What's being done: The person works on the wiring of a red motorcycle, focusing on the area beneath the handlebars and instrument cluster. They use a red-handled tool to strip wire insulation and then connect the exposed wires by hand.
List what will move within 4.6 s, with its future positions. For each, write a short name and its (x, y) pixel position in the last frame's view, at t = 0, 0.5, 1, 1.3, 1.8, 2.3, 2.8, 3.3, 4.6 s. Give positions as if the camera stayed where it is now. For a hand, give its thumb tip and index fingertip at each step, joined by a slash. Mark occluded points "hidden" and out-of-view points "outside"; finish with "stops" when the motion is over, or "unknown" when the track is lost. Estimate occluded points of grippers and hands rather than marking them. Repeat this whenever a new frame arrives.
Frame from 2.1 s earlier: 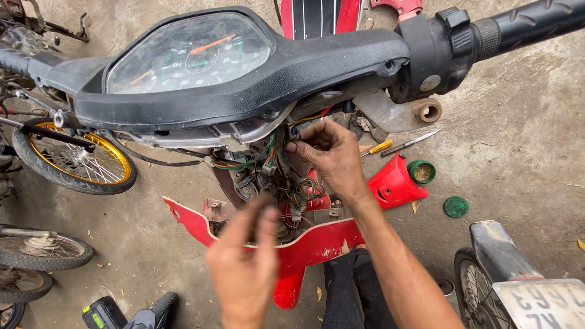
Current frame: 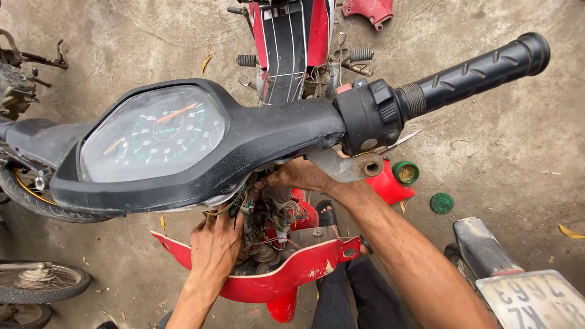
bundle of colored wires with connectors: (247, 199) (244, 205) (244, 202) (239, 198) (237, 198) (235, 199) (233, 200) (236, 201) (230, 202)
left hand: (234, 227)/(238, 211) (222, 216)/(238, 189) (225, 212)/(240, 185) (236, 206)/(239, 190) (229, 211)/(231, 208) (232, 215)/(234, 202) (226, 223)/(221, 223) (231, 215)/(231, 207) (231, 224)/(220, 236)
right hand: (287, 162)/(261, 178) (279, 175)/(270, 172) (266, 203)/(278, 183) (257, 216)/(263, 179) (270, 212)/(254, 187) (263, 215)/(248, 188) (254, 219)/(248, 186) (258, 214)/(245, 185) (251, 211)/(251, 195)

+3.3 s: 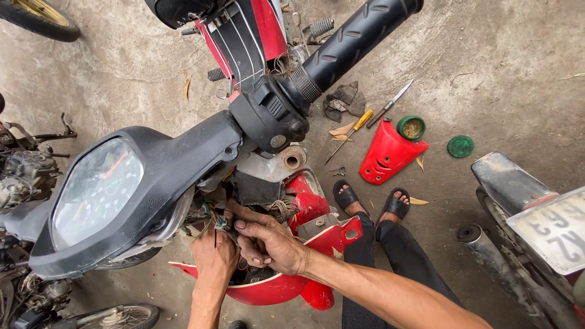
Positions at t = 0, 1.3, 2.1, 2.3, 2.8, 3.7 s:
left hand: (230, 230)/(228, 223) (232, 238)/(226, 252) (233, 250)/(227, 226) (218, 296)/(202, 279) (211, 299)/(201, 287) (188, 272)/(195, 272)
right hand: (238, 226)/(221, 203) (233, 225)/(228, 211) (300, 260)/(280, 249) (396, 273)/(377, 260) unknown

